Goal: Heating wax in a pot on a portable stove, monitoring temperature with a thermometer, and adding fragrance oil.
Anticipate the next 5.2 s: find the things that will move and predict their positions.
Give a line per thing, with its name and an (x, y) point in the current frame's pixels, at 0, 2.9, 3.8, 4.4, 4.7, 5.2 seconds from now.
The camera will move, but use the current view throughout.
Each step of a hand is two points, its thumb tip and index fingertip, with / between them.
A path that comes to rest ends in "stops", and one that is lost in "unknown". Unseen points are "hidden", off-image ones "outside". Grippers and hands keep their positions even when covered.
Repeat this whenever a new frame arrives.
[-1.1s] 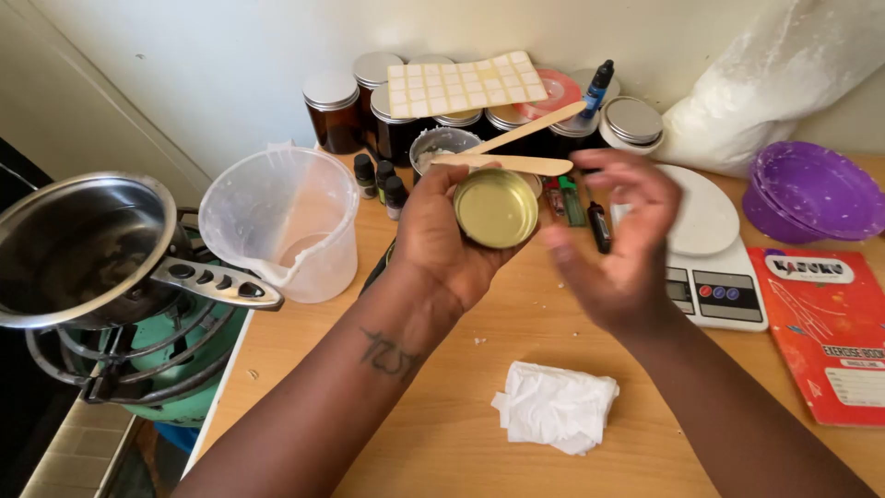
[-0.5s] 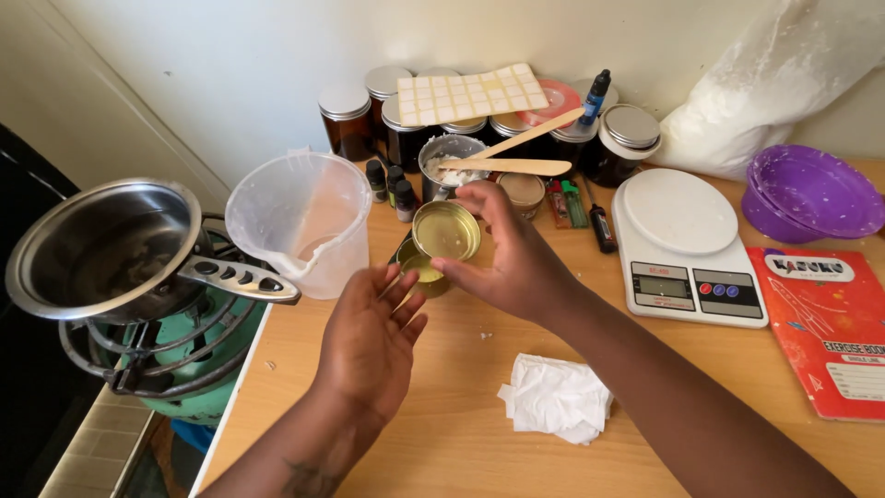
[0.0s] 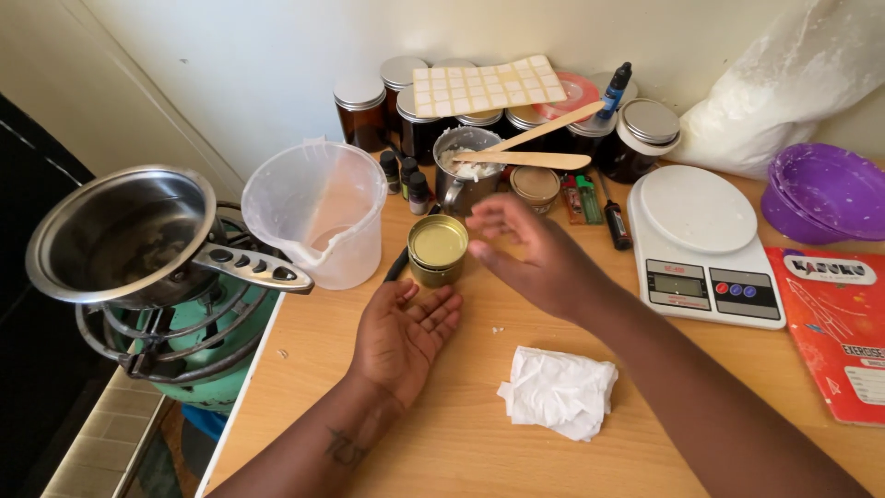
white paper tissue: (557, 391) (451, 302) (419, 310) stops
orange cloth: hidden hidden (582, 231) (591, 284) (556, 334) (566, 316)
left hand: (410, 281)/(417, 288) (467, 324)/(463, 294) (491, 333)/(481, 316) (490, 332)/(489, 277) (501, 338)/(499, 314) (494, 343)/(491, 295)

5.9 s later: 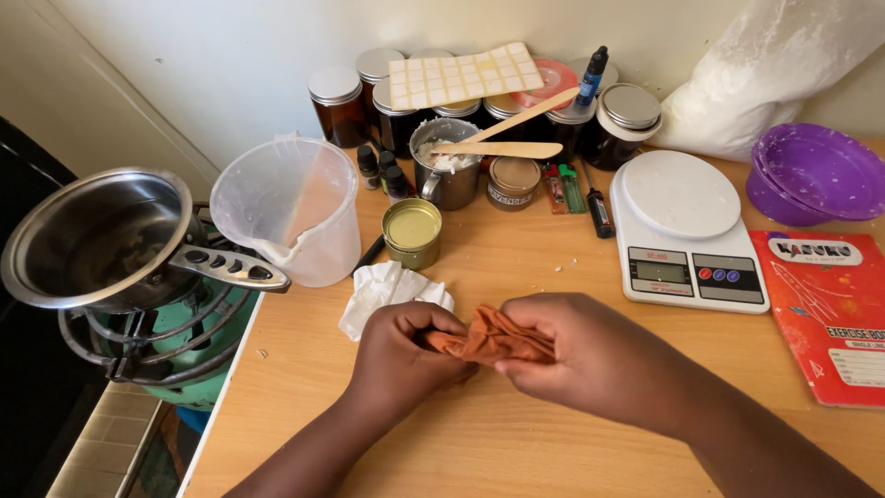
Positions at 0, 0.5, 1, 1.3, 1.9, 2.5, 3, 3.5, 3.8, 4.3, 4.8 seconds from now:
white paper tissue: (389, 293) (389, 293) (412, 307) (417, 300) (365, 276) (377, 274) (392, 285) (397, 287) (410, 292) (436, 291) (495, 244)
orange cloth: (487, 339) (511, 352) (523, 202) (477, 209) (483, 276) (407, 325) (541, 254) (537, 293) (491, 328) (629, 375) (733, 369)
left hand: (481, 355)/(468, 350) (475, 355)/(479, 360) (419, 326)/(409, 280) (416, 336)/(414, 314) (356, 291)/(359, 290) (372, 288)/(372, 286) (378, 299)/(383, 296) (382, 303)/(389, 298) (395, 308)/(402, 302) (427, 310)/(430, 300) (475, 258)/(485, 253)
right hand: (499, 368)/(521, 365) (524, 351)/(469, 345) (528, 240)/(533, 238) (491, 236)/(483, 227) (498, 286)/(478, 306) (410, 337)/(412, 350) (545, 266)/(533, 284) (549, 317)/(526, 300) (520, 332)/(484, 345) (655, 385)/(612, 412) (717, 398)/(749, 423)

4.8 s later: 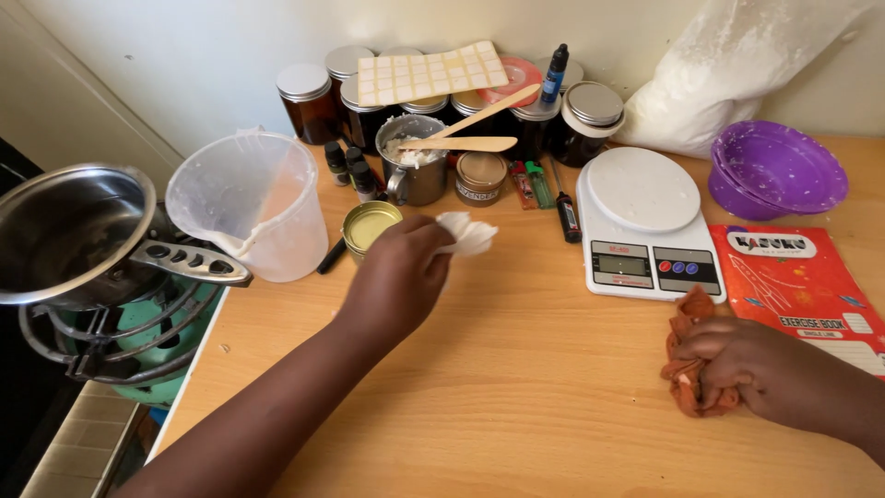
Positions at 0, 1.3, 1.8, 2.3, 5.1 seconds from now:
orange cloth: (696, 357) (710, 352) (710, 350) (853, 198) (853, 198)
red exercise book: (795, 290) (796, 305) (761, 290) (691, 261) (792, 282)
left hand: (444, 250)/(454, 244) (695, 400)/(710, 368) (733, 382)/(738, 319) (653, 311)/(647, 265) (497, 268)/(493, 262)
right hand: (681, 386)/(711, 410) (812, 355)/(784, 316) unknown

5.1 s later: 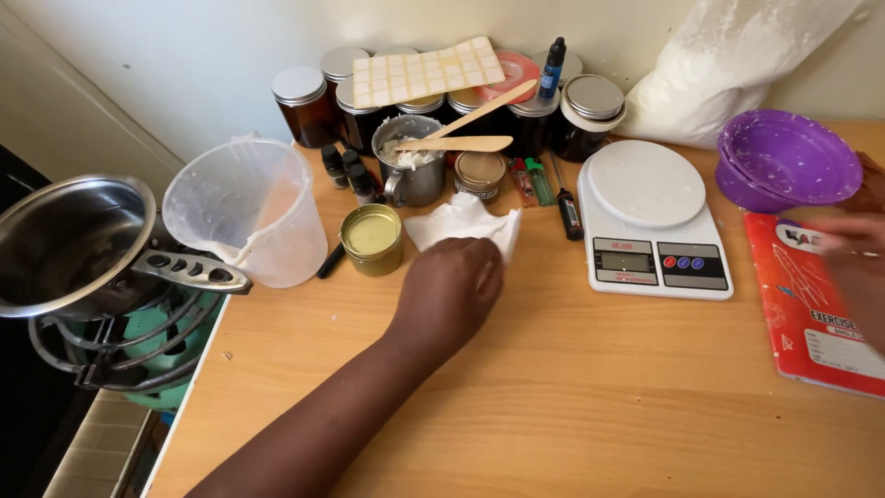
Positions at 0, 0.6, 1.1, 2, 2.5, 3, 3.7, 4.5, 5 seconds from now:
gold tin lid: (371, 230) (371, 230) (371, 230) (390, 230) (382, 244) (375, 257) (403, 262) (465, 251) (457, 252)
gold candle tin: (373, 250) (373, 250) (373, 250) (391, 255) (320, 253) (327, 256) (339, 262) stops
white paper tissue: (465, 225) (519, 369) (539, 383) (484, 275) (493, 359) (457, 257) (612, 380) (761, 315) (791, 372)
left hand: (497, 272)/(493, 265) (440, 294)/(431, 304) (527, 380)/(533, 345) (411, 278)/(377, 206) (399, 270)/(394, 228) (392, 288)/(376, 232) (376, 288)/(399, 227) (478, 283)/(452, 221) (480, 302)/(449, 234)
right hand: (779, 243)/(773, 226) (734, 300)/(771, 302) (706, 339)/(705, 309) (442, 284)/(432, 250) (467, 375)/(438, 334) (428, 265)/(413, 237) (578, 403)/(589, 339) (748, 298)/(740, 249) (768, 383)/(777, 327)

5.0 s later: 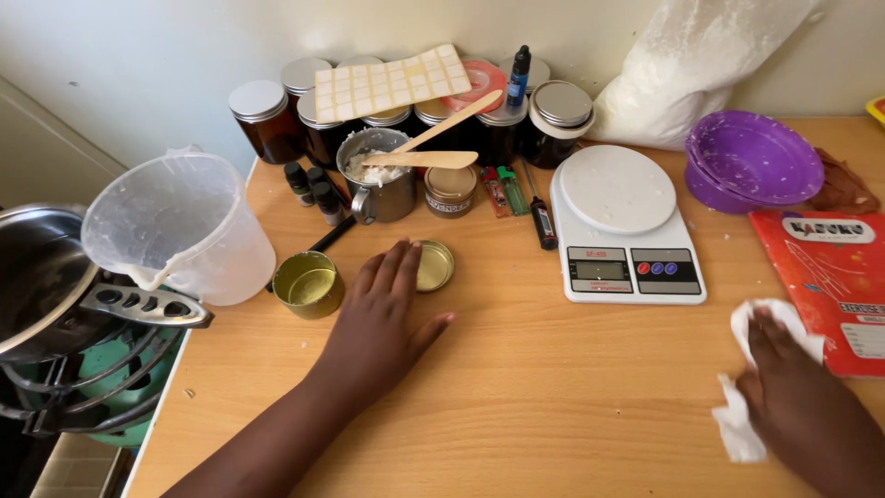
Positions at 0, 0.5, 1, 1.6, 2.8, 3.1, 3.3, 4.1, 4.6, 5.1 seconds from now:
white paper tissue: (763, 367) (582, 429) (548, 408) (374, 368) (740, 317) (738, 309) (733, 303) (732, 264) (732, 237) (732, 237)
clear plastic measuring jug: (180, 230) (180, 230) (180, 230) (180, 230) (182, 214) (361, 220) (598, 186) (683, 133) (667, 139) (667, 139)
left hand: (451, 314)/(417, 246) (391, 348)/(374, 277) (310, 353)/(291, 294) (275, 322)/(276, 305) (210, 254)/(182, 237) (332, 299)/(300, 267) (562, 257)/(547, 227) (732, 222)/(738, 106) (558, 287)/(592, 287) (331, 310)/(290, 226)
right hand: (742, 378)/(749, 322) (627, 468)/(621, 420) (567, 383)/(573, 337) (349, 406)/(330, 350) (753, 322)/(738, 306) (746, 310)/(736, 291) (746, 307)/(734, 291) (735, 234)/(733, 234) (606, 332)/(579, 272) (405, 297)/(421, 230)

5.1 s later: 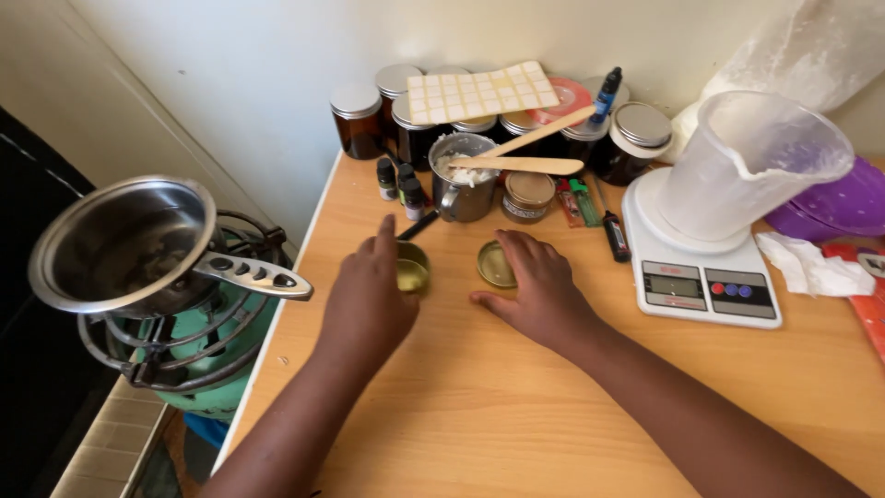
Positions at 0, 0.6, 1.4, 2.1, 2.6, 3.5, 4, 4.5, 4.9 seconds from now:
gold tin lid: (496, 264) (560, 239) (571, 234) stops
gold candle tin: (408, 270) (555, 251) (565, 252) stops
steel saucepan: (123, 246) (123, 246) (129, 242) (128, 244) (154, 236) (442, 304) (469, 284) (457, 268) (458, 272)
left hand: (422, 300)/(390, 219) (547, 261)/(528, 190) (201, 234)/(214, 256) (243, 236)/(246, 237) (297, 232)/(311, 250) (636, 346)/(641, 369) (641, 323)/(660, 339) (617, 294)/(625, 304) (548, 422)/(566, 423)
right hand: (480, 296)/(500, 234) (550, 257)/(565, 208) (422, 284)/(416, 246) (270, 269)/(266, 271) (340, 279)/(322, 276) (731, 426)/(657, 383) (726, 388)/(662, 384) (615, 216)/(615, 234) (574, 212)/(602, 221)

